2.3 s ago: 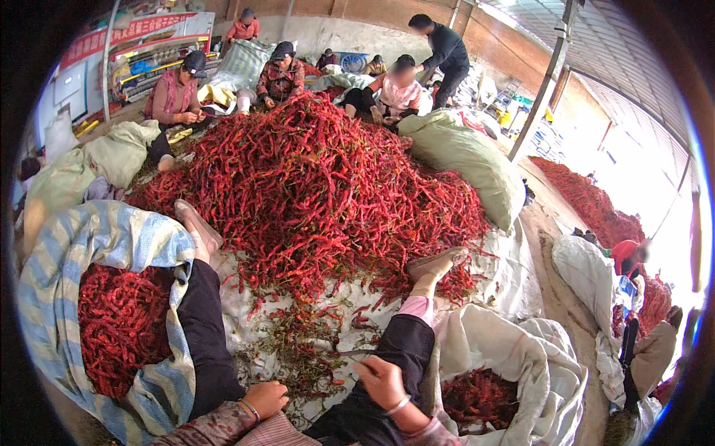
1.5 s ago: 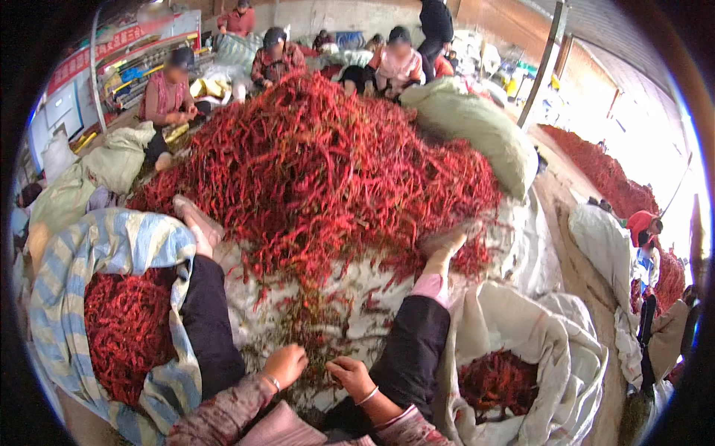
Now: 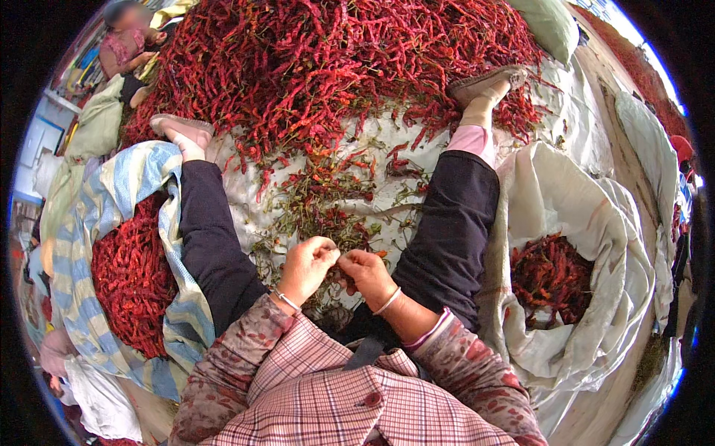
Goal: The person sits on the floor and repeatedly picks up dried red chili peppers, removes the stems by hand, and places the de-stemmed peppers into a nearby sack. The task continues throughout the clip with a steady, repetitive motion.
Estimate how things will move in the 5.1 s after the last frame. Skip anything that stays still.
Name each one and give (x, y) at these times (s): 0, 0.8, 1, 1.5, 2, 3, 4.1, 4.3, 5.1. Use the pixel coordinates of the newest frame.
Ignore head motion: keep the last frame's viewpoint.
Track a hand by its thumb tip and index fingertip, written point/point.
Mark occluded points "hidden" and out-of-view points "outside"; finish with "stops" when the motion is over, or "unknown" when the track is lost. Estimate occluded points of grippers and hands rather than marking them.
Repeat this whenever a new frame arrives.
handful of dried red chili pieces: (350, 283) (352, 283) (347, 275) (308, 333) (337, 293) (339, 304) (322, 333) (324, 323) (346, 279)
small orange chili: (380, 253) (380, 253) (380, 253) (382, 246) (322, 263) hidden hidden hidden hidden
thin dried red chili: hidden (340, 215) (337, 248) hidden hidden hidden hidden hidden hidden
left hand: (337, 254)/(335, 253) (338, 227)/(335, 227) (334, 256)/(332, 256) (371, 251)/(370, 246) (318, 270)/(317, 270) (315, 272)/(315, 278) (315, 265)/(313, 265) (303, 265)/(303, 269) (331, 278)/(332, 248)
right hand: (338, 259)/(334, 268) (343, 257)/(341, 267) (344, 248)/(340, 256) (307, 343)/(306, 334) (325, 289)/(325, 290) (327, 288)/(325, 292) (314, 345)/(310, 340) (315, 331)/(316, 328) (336, 273)/(340, 272)

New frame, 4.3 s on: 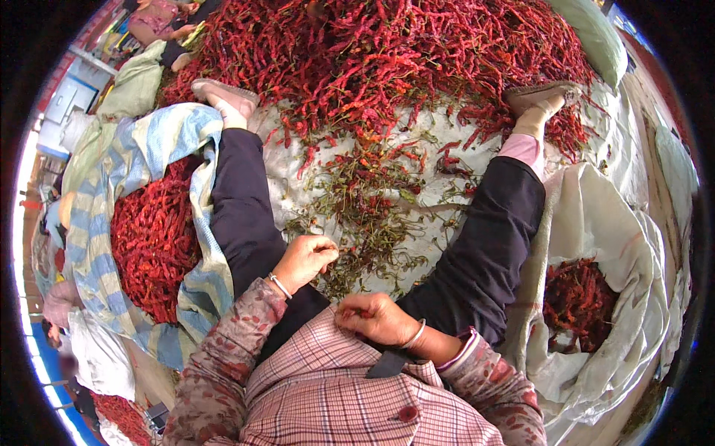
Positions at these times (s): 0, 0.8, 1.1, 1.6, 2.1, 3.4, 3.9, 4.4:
handful of dried red chili pieces: (351, 316) (379, 273) (384, 278) (394, 286) (405, 296) (383, 307) (387, 303) (393, 276)
left hand: (336, 253)/(336, 257) (364, 270)/(370, 240) (359, 274)/(368, 243) (355, 291)/(370, 263) (358, 255)/(344, 257) (365, 225)/(353, 226) (362, 222)/(359, 216) (357, 248)/(355, 245)
right hand: (341, 323)/(341, 320) (369, 265)/(373, 265) (364, 271)/(368, 272) (368, 293)/(373, 302) (400, 274)/(396, 276) (374, 289)/(372, 298) (376, 283)/(379, 293) (382, 260)/(381, 264)

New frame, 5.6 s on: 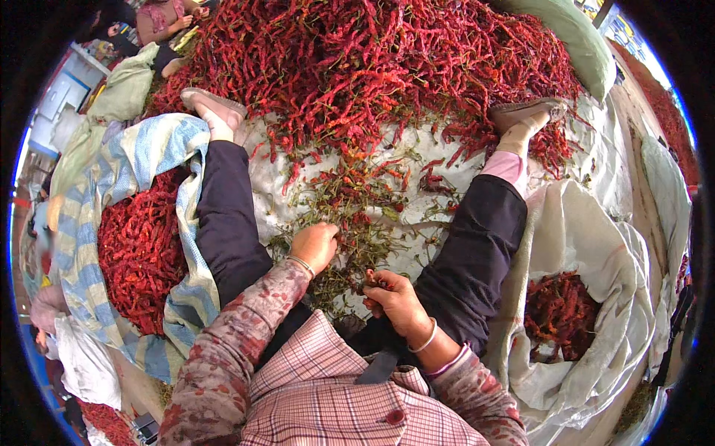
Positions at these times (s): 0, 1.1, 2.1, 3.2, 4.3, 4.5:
handful of dried red chili pieces: (374, 290) hidden (379, 288) (395, 270) (377, 292) (371, 311)
left hand: (336, 240)/(337, 231) (364, 284)/(377, 255) (355, 216)/(354, 217) (342, 253)/(340, 251) (356, 267)/(354, 271) (334, 249)/(320, 254)
right hand: (366, 288)/(366, 285) (367, 278)/(368, 278) (369, 276)/(369, 274) (386, 263)/(390, 255) (369, 280)/(370, 286) (364, 304)/(369, 307)

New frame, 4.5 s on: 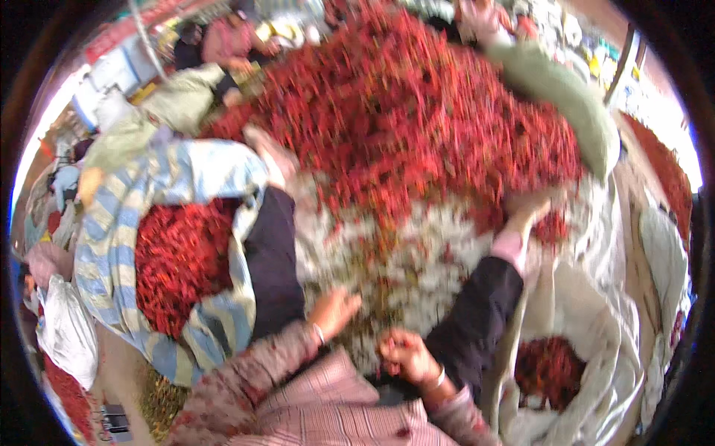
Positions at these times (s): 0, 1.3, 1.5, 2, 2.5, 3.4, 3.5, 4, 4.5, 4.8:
handful of dried red chili pieces: (388, 355) (405, 333) (416, 330) (390, 340) (387, 346) hidden hidden hidden hidden hidden
short bright red chili: (389, 287) (389, 287) (389, 287) (389, 287) (389, 287) (389, 287) (389, 287) (380, 292) (371, 297) hidden
left hand: (360, 301)/(345, 304) (383, 332)/(389, 325) (358, 307)/(360, 310) (383, 315)/(387, 317) (385, 316)/(387, 319) (386, 363)/(381, 357) (346, 329)/(349, 319) (397, 287)/(390, 282) (368, 299)/(368, 295) (378, 314)/(378, 311)
right hand: (383, 348)/(386, 351) (398, 325)/(398, 321) (408, 320)/(410, 316) (383, 329)/(378, 329) (385, 333)/(375, 333) (411, 369)/(414, 367) (468, 359)/(470, 355) (521, 344)/(524, 346) (388, 309)/(374, 316) (390, 318)/(385, 323)

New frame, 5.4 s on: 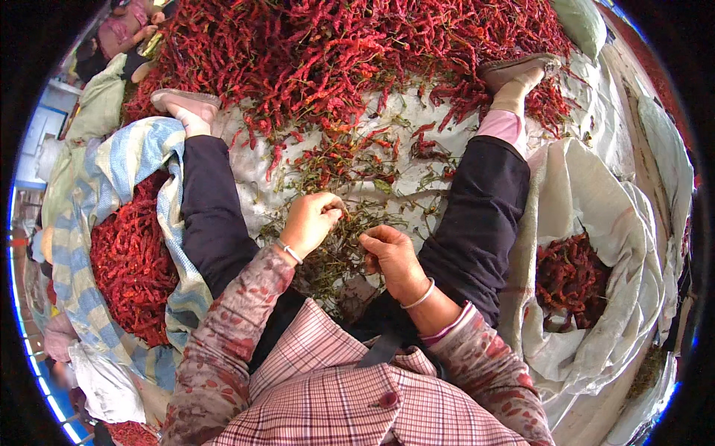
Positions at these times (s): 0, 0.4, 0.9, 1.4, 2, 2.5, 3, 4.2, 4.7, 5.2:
left hand: (341, 215)/(342, 209) (344, 250)/(347, 236) (342, 275)/(335, 275) (322, 286)/(325, 281) (322, 292)/(321, 286) (335, 233)/(331, 230) (328, 234)/(329, 237) (341, 275)/(346, 267) (348, 274)/(346, 270) (322, 218)/(313, 216)
right hand: (363, 237)/(362, 240) (344, 261)/(346, 254) (345, 263)/(348, 267) (428, 215)/(429, 228) (393, 224)/(399, 238) (391, 229)/(393, 243) (360, 242)/(356, 250) (351, 269)/(353, 270) (357, 268)/(359, 266) (355, 253)/(356, 255)

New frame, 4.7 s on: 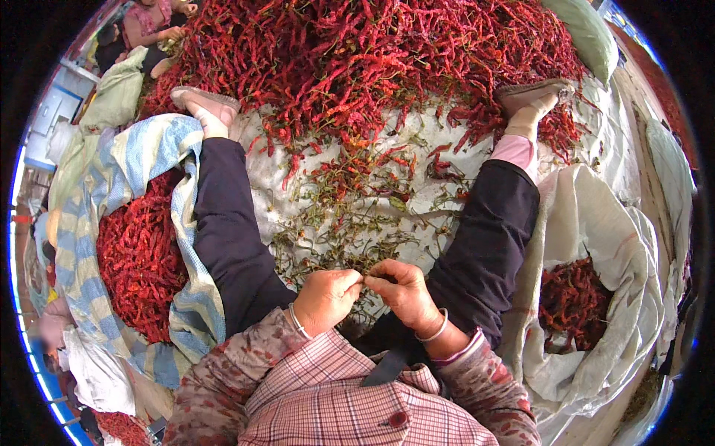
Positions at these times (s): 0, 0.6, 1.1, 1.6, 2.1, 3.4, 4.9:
left hand: (359, 287)/(358, 283) (335, 230)/(327, 227) (338, 254)/(332, 253) (315, 242)/(315, 234) (300, 244)/(295, 239) (351, 282)/(352, 274) (324, 235)/(319, 235)
right hand: (369, 281)/(370, 280) (368, 268)/(368, 270) (386, 261)/(387, 267) (383, 263)/(384, 268) (391, 263)/(394, 268) (360, 275)/(359, 277) (362, 286)/(362, 286)

